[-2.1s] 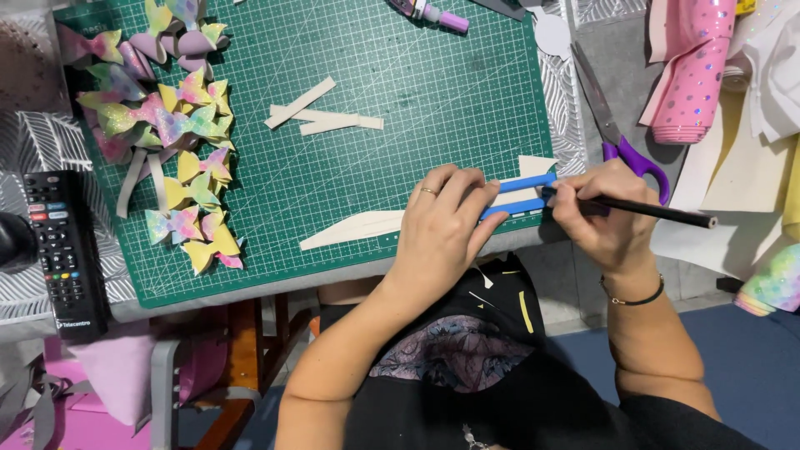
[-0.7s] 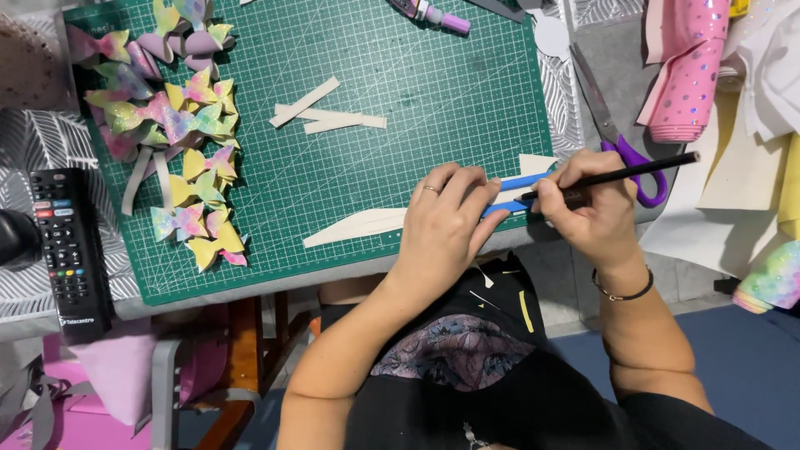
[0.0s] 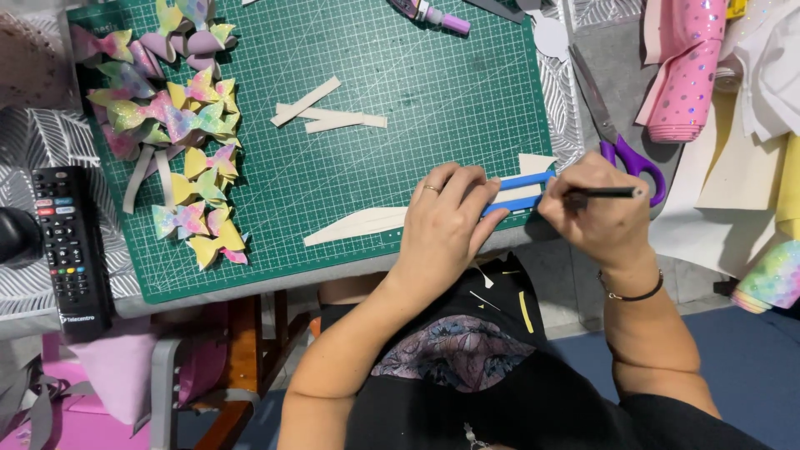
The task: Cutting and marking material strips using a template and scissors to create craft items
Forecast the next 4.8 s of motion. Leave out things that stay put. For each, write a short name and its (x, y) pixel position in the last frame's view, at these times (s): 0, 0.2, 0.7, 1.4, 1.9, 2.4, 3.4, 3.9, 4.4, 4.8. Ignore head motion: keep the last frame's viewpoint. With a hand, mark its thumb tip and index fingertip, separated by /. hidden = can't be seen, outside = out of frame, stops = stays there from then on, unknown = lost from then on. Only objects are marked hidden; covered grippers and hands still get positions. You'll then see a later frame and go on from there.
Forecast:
blue rectangular template: (518, 195) (518, 195) (535, 213) (465, 198) (456, 193) (455, 192) stops
black pencil: (598, 193) (574, 201) (618, 225) (554, 199) (544, 179) (541, 179) (540, 178) (592, 180) (561, 212) (512, 207)
left hand: (508, 207)/(494, 183) (507, 208)/(497, 184) (526, 233)/(512, 199) (454, 220)/(436, 186) (447, 210)/(426, 179) (446, 209)/(426, 174) (451, 204)/(441, 176) stops
right hand: (545, 179)/(562, 188) (512, 194)/(530, 195) (591, 212)/(580, 170) (495, 210)/(495, 172) (487, 201)/(484, 167) (484, 200)/(482, 169) (483, 199)/(480, 168) (523, 177)/(547, 174) (492, 187)/(517, 213) (449, 210)/(463, 200)

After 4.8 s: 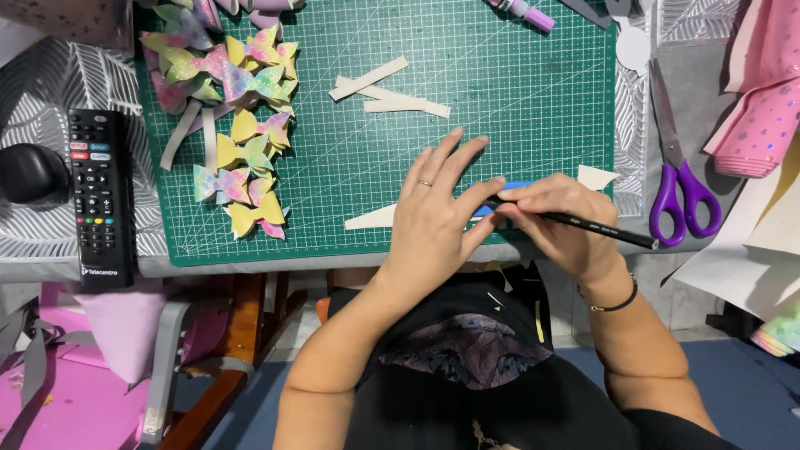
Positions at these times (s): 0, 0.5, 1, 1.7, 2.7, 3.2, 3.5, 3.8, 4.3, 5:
blue rectangular template: (506, 195) (512, 199) (511, 201) (512, 199) (569, 195) stops
black pencil: (572, 221) (632, 211) (614, 194) (678, 214) (653, 202) stops
left hand: (501, 210)/(500, 184) (509, 211)/(500, 187) (509, 212)/(499, 188) (510, 211)/(500, 187) (565, 214)/(556, 176) (560, 209)/(552, 172) stops
right hand: (502, 215)/(521, 207) (564, 194)/(584, 195) (544, 198)/(567, 191) (590, 201)/(601, 193) (586, 217)/(604, 173) stops

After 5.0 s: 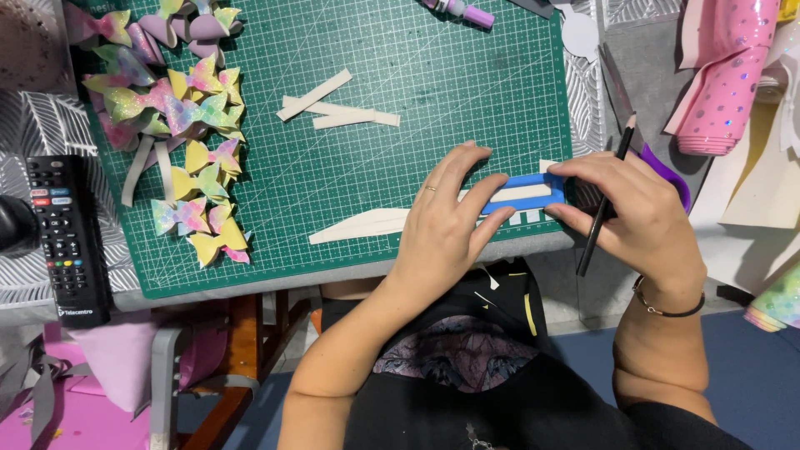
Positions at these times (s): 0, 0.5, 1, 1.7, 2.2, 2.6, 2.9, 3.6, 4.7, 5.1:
blue rectangular template: (522, 191) (522, 193) (518, 195) (520, 195) (513, 194) (515, 195) (518, 195) (484, 158) (453, 134) (453, 134)
black pencil: (608, 194) (606, 194) (625, 186) (644, 202) (591, 200) (590, 207) (610, 207) (589, 108) (545, 69) (545, 69)
purple-handled scissors: (634, 140) (634, 140) (634, 140) (634, 140) (634, 140) (634, 140) (634, 140) (634, 140) (634, 154) (671, 174)
long cream material strip: (404, 220) (404, 220) (404, 220) (404, 220) (404, 220) (404, 220) (404, 220) (404, 220) (404, 220) (438, 264)
left hand: (513, 208)/(502, 178) (512, 208)/(501, 178) (511, 210)/(502, 182) (511, 209)/(500, 183) (506, 208)/(499, 181) (509, 208)/(500, 180) (512, 208)/(501, 183) (474, 179)/(454, 146) (324, 229)/(320, 220) (362, 228)/(346, 204)
right hand: (546, 210)/(554, 167) (543, 213)/(553, 168) (562, 189)/(597, 181) (579, 190)/(608, 191) (520, 193)/(549, 196) (524, 193)/(551, 200) (563, 178)/(575, 189) (590, 122)/(599, 103) (639, 205)/(670, 163) (681, 226)/(707, 166)

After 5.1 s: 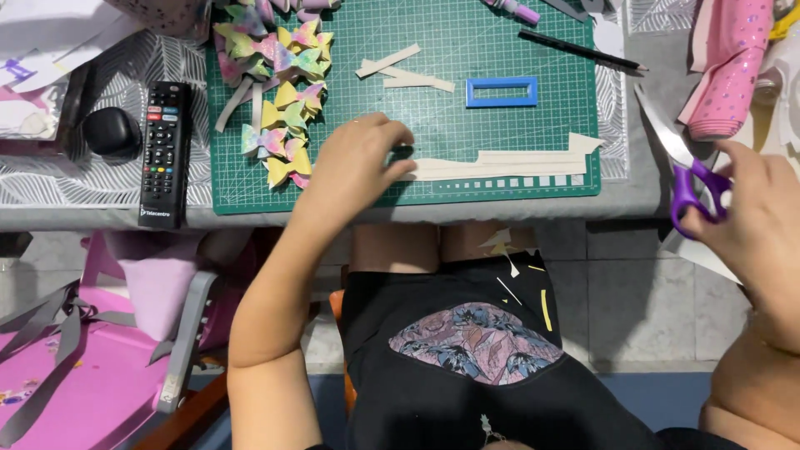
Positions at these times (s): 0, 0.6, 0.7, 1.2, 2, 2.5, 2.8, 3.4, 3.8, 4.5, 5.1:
purple-handled scissors: (685, 162) (653, 166) (606, 148) (640, 176) (566, 181) (567, 180) (583, 194) (599, 189) (643, 192) (573, 239) (578, 242)
long cream material strip: (490, 166) (506, 169) (510, 169) (536, 131) (499, 115) (501, 102) (476, 109) (480, 125) (484, 132) (505, 152) (512, 156)
left hand: (415, 167)/(405, 145) (496, 179)/(498, 154) (491, 176)/(504, 156) (535, 142)/(537, 148) (504, 103)/(509, 102) (505, 180)/(502, 185) (504, 177)/(500, 180) (525, 201)/(519, 196) (545, 183)/(539, 190) (602, 195)/(589, 197) (609, 200)/(597, 198)
right hand: (694, 205)/(716, 145) (610, 188)/(626, 155) (578, 187)/(585, 148) (579, 196)/(602, 191) (516, 209)/(541, 198) (517, 214)/(540, 200) (523, 217)/(551, 210) (535, 208)/(566, 204) (596, 213)/(604, 199) (522, 267)/(533, 255) (533, 268)/(538, 253)

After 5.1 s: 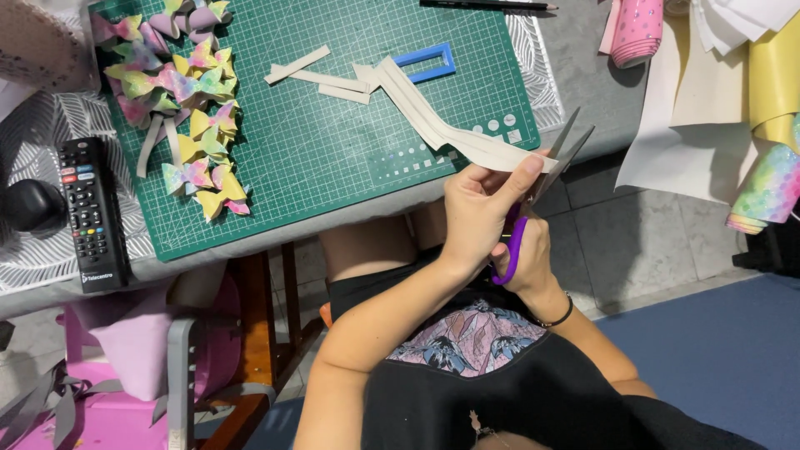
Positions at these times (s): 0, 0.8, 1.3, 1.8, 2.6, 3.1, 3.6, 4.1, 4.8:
purple-handled scissors: (528, 205) (566, 232) (549, 194) (507, 250) (498, 254) (500, 256) (502, 258) stops
long cream material strip: (441, 134) (448, 137) (421, 127) (414, 123) (421, 131) (423, 134) stops
left hand: (544, 155)/(535, 156) (526, 176)/(525, 180) (483, 211)/(478, 208) (469, 208)/(466, 210) (465, 218)/(462, 221) (469, 221)/(465, 223) (471, 223)/(467, 225) stops
right hand: (490, 243)/(499, 224) (520, 258)/(522, 250) (493, 215)/(517, 220) (499, 302)/(500, 279) (489, 310)/(498, 289) (489, 311)/(500, 289) (489, 311)/(503, 293) stops

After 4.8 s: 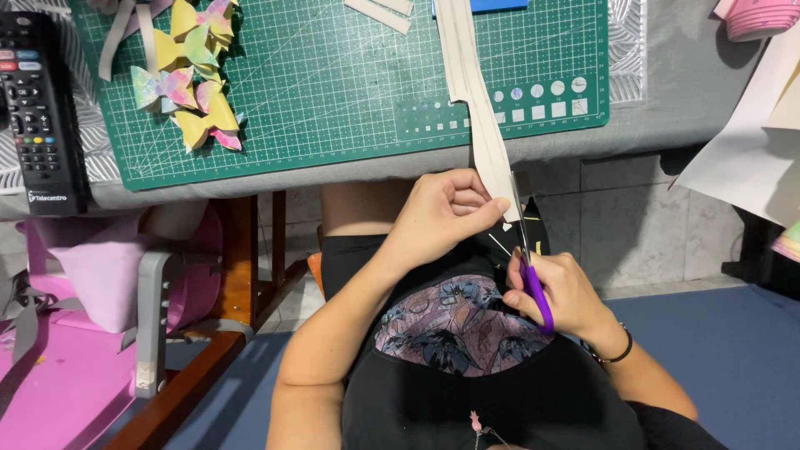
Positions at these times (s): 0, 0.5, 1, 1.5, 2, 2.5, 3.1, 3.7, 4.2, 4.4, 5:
long cream material strip: (470, 89) (472, 96) (472, 100) (474, 100) (475, 112) (474, 112) (478, 127) (478, 128) (481, 136) stops
left hand: (505, 206)/(499, 208) (503, 196)/(500, 194) (504, 200)/(502, 199) (499, 189)/(498, 186) (500, 196)/(497, 197) (498, 196)/(497, 199) (502, 195)/(497, 199) (499, 196)/(494, 200) (496, 187)/(493, 188) (500, 191)/(494, 196) (500, 190)/(494, 195)

